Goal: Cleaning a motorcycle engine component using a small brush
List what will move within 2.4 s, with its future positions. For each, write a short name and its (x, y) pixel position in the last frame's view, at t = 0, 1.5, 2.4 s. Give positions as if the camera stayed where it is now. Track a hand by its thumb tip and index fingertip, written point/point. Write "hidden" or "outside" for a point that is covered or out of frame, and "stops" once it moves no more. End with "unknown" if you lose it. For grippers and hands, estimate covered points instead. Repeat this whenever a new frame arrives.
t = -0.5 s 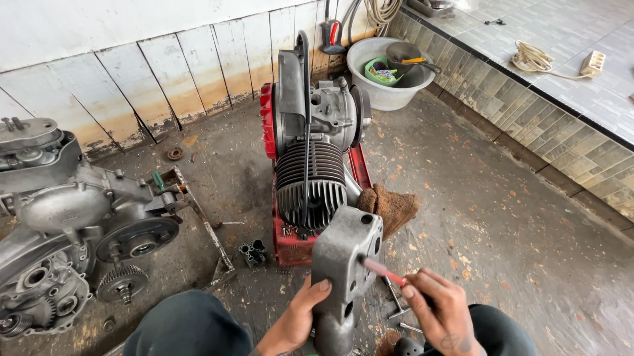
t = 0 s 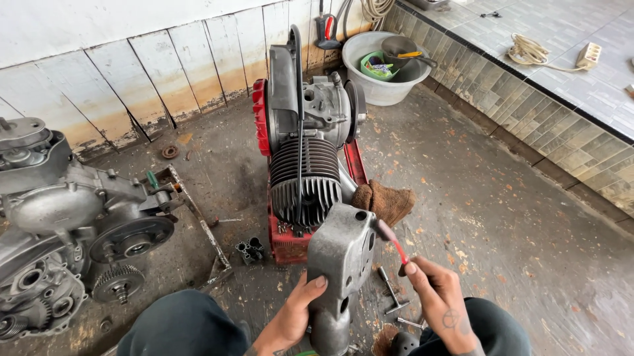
gray metal carburetor housing: (338, 272) (333, 271) (293, 253)
small red-handled brush: (398, 248) (361, 291) (356, 301)
left hand: (325, 281)/(343, 269) (311, 267)/(340, 278) (261, 255)/(310, 229)
right hand: (407, 268)/(402, 282) (374, 299)/(373, 304) (373, 307)/(371, 310)

